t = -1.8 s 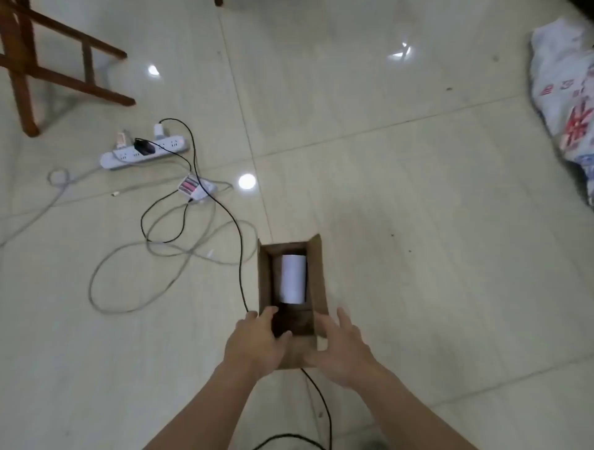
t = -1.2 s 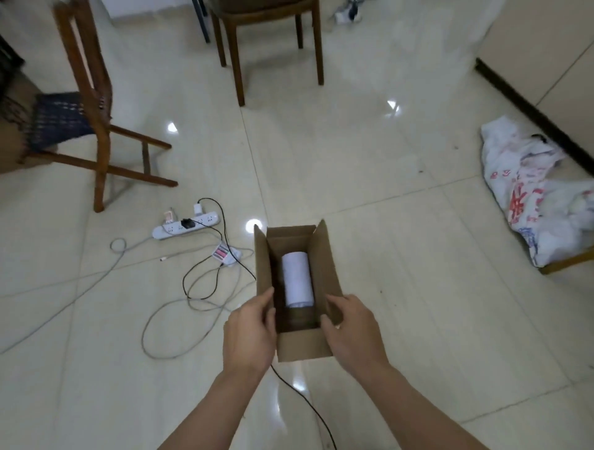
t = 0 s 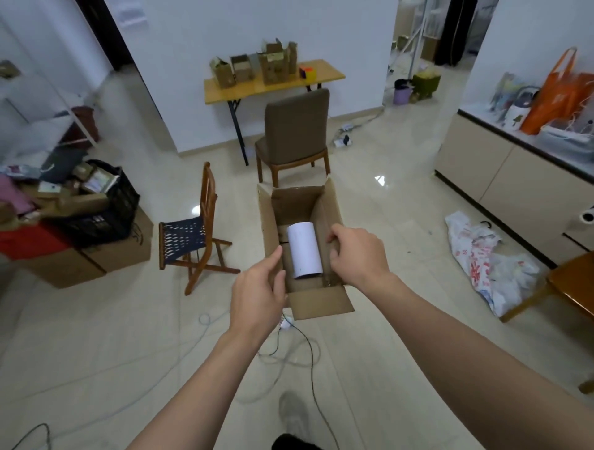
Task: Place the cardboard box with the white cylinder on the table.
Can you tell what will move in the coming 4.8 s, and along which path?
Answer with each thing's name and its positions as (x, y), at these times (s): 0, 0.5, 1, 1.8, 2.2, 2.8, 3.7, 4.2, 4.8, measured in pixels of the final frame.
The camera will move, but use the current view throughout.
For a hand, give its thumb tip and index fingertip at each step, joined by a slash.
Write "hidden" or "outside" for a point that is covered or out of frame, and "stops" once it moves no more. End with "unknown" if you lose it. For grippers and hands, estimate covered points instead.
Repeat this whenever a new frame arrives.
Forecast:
labelled cardboard box with white cylinder: (303, 249) (317, 151) (386, 85) (381, 55) (377, 48) (377, 36) (365, 26) (357, 20) (331, 20)
left hand: (281, 270)/(279, 242) (298, 170)/(293, 146) (367, 98)/(366, 73) (368, 58)/(368, 53) (367, 47)/(368, 45) (367, 33)/(370, 32) (357, 25)/(359, 24) (351, 20)/(350, 16) (325, 20)/(323, 19)
right hand: (337, 245)/(331, 238) (345, 144)/(341, 142) (407, 78)/(400, 78) (395, 50)/(390, 48) (390, 45)/(385, 44) (386, 37)/(389, 22) (375, 29)/(374, 30) (365, 23)/(366, 23) (338, 22)/(341, 20)

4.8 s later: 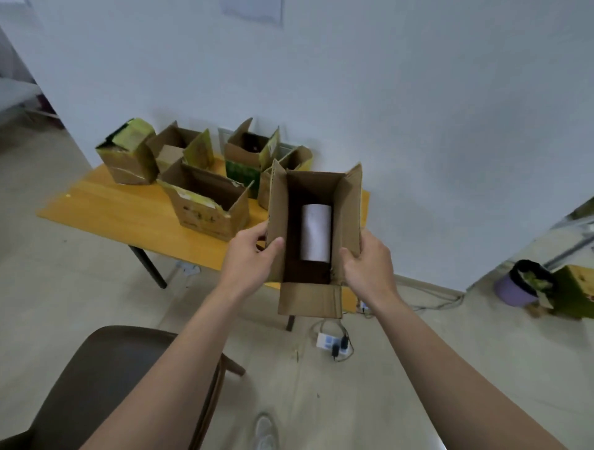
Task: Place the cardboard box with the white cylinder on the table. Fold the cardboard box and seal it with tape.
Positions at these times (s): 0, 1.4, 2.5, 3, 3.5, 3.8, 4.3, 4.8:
labelled cardboard box with white cylinder: (313, 237) (320, 139) (196, 92) (188, 94) (199, 110) (164, 108) (109, 188) (160, 230)
left hand: (283, 235)/(286, 219) (300, 132)/(306, 127) (174, 84)/(180, 83) (170, 94)/(171, 81) (180, 101)/(184, 97) (141, 103)/(145, 87) (77, 172)/(74, 149) (148, 225)/(145, 221)
right hand: (345, 245)/(354, 254) (337, 152)/(342, 158) (212, 101)/(221, 100) (200, 104)/(200, 99) (215, 118)/(215, 119) (185, 116)/(181, 114) (134, 174)/(146, 172) (180, 208)/(184, 204)

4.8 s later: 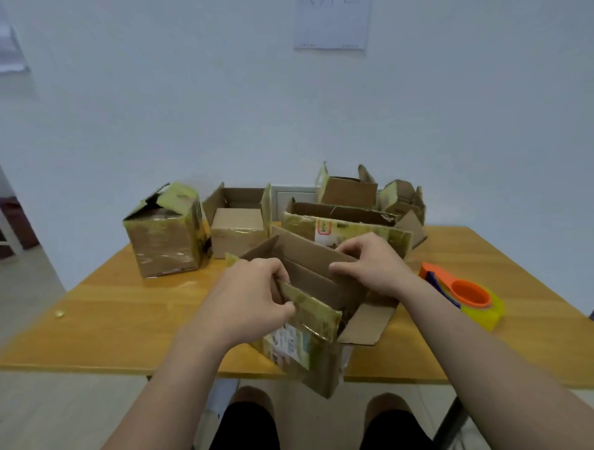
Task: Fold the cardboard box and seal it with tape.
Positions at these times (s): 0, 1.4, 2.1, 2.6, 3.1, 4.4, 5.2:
labelled cardboard box with white cylinder: (308, 314) (248, 294) (275, 287) (309, 266) (337, 262) (328, 266) (329, 277)
open brown cardboard box with tape roll inside: (348, 237) (298, 217) (291, 203) stops
left hand: (296, 304)/(292, 294) (257, 250)/(237, 280) (276, 263)/(273, 251) (326, 248)/(317, 247) (323, 219)/(315, 213) (318, 240)/(296, 204) (324, 240)/(322, 234)
right hand: (328, 263)/(326, 256) (277, 223)/(282, 242) (255, 232)/(266, 207) (308, 205)/(312, 206) (360, 236)/(371, 250) (365, 240)/(370, 231) (341, 244)/(339, 239)

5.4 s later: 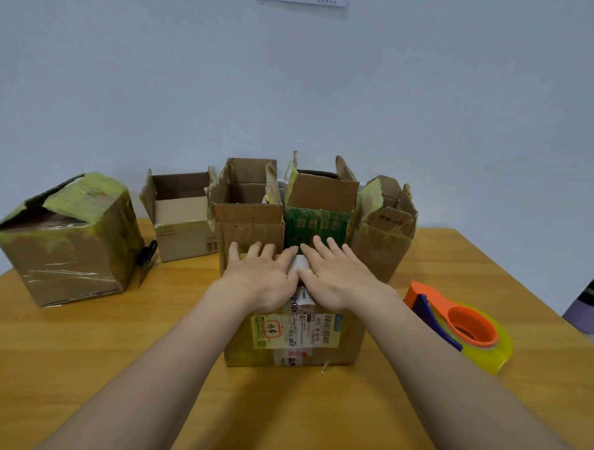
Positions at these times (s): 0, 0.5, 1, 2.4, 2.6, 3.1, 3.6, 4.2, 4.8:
labelled cardboard box with white cylinder: (293, 315) (288, 314) (296, 320) (316, 348) stops
blue and orange tape dispenser with yellow tape: (463, 328) (463, 328) (458, 328) (362, 261) (360, 263) (356, 264) (363, 264) (334, 269) (325, 268)
left hand: (297, 263)/(296, 244) (285, 256)/(284, 261) (354, 308)/(324, 253) (270, 220)/(293, 245) (287, 240)/(302, 249) (286, 246)/(297, 255) (267, 255)/(275, 261) (246, 278)/(248, 286) (225, 231)/(225, 210)
right hand: (300, 264)/(302, 241) (305, 257)/(313, 255) (418, 319)/(461, 309) (383, 217)/(363, 225) (379, 221)/(362, 224) (374, 221)/(357, 227) (395, 206)/(364, 226) (309, 213)/(315, 236) (303, 213)/(308, 239)

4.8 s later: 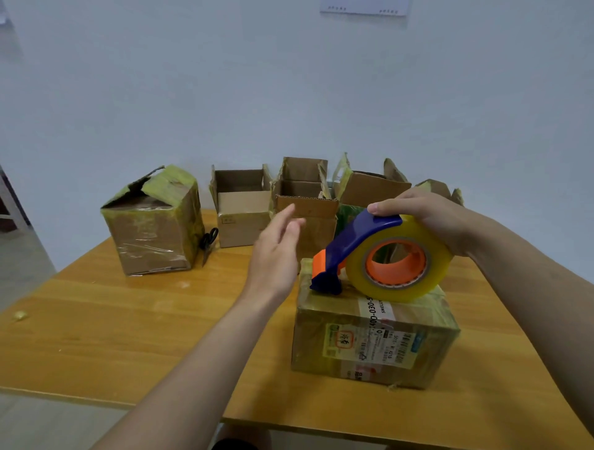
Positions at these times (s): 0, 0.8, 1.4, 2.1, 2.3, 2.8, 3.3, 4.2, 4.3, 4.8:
labelled cardboard box with white cylinder: (371, 329) (371, 329) (372, 330) (346, 321) (343, 320) (337, 320) (335, 320) (337, 319) stops
blue and orange tape dispenser with yellow tape: (390, 254) (400, 256) (451, 267) (476, 284) (471, 282) (501, 295) (522, 302) (488, 280) (490, 260) (410, 229)
left hand: (296, 218)/(294, 201) (355, 242)/(330, 227) (385, 336)/(352, 264) (352, 334)/(347, 260) (422, 340)/(388, 277) (405, 342)/(384, 265) (432, 338)/(404, 275) (446, 320)/(409, 263) (426, 282)/(408, 259) (393, 267)/(391, 281)
right hand: (372, 205)/(370, 230) (387, 211)/(376, 230) (436, 220)/(425, 238) (470, 242)/(468, 262) (466, 240)/(457, 261) (498, 259)/(477, 274) (524, 264)/(506, 277) (426, 253)/(471, 260) (444, 224)/(486, 242) (422, 213)/(404, 225)

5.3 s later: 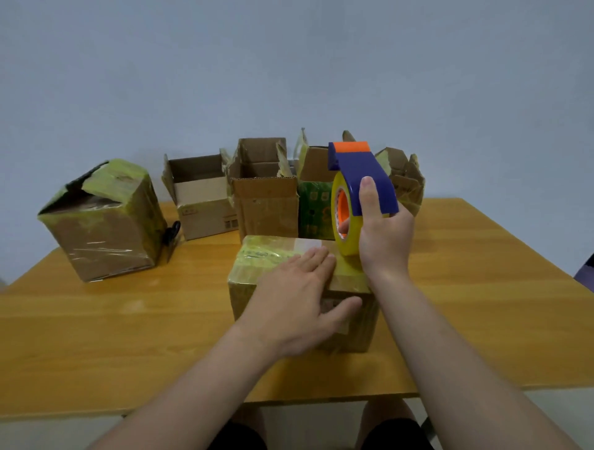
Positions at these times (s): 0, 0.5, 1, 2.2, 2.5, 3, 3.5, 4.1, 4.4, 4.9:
labelled cardboard box with white cylinder: (304, 295) (310, 296) (302, 295) (307, 295) (314, 291) (349, 299) (350, 303) stops
blue and orange tape dispenser with yellow tape: (358, 197) (362, 196) (434, 203) (385, 199) (411, 190) (410, 227) (417, 234) (425, 239) (427, 244) (460, 269)
left hand: (362, 291)/(337, 242) (333, 266)/(278, 241) (377, 261)/(359, 233) (387, 299)/(347, 254) (395, 298)/(372, 263) (344, 295)/(350, 275) (324, 199)/(341, 211) (330, 218)/(355, 229) (336, 244)/(346, 233) (325, 270)/(318, 255)
right hand: (371, 180)/(357, 190) (376, 177)/(361, 190) (456, 176)/(439, 187) (403, 183)/(386, 191) (431, 170)/(414, 178) (428, 177)/(396, 195) (458, 197)/(400, 204) (472, 202)/(407, 208) (478, 210)/(410, 214) (474, 220)/(442, 253)

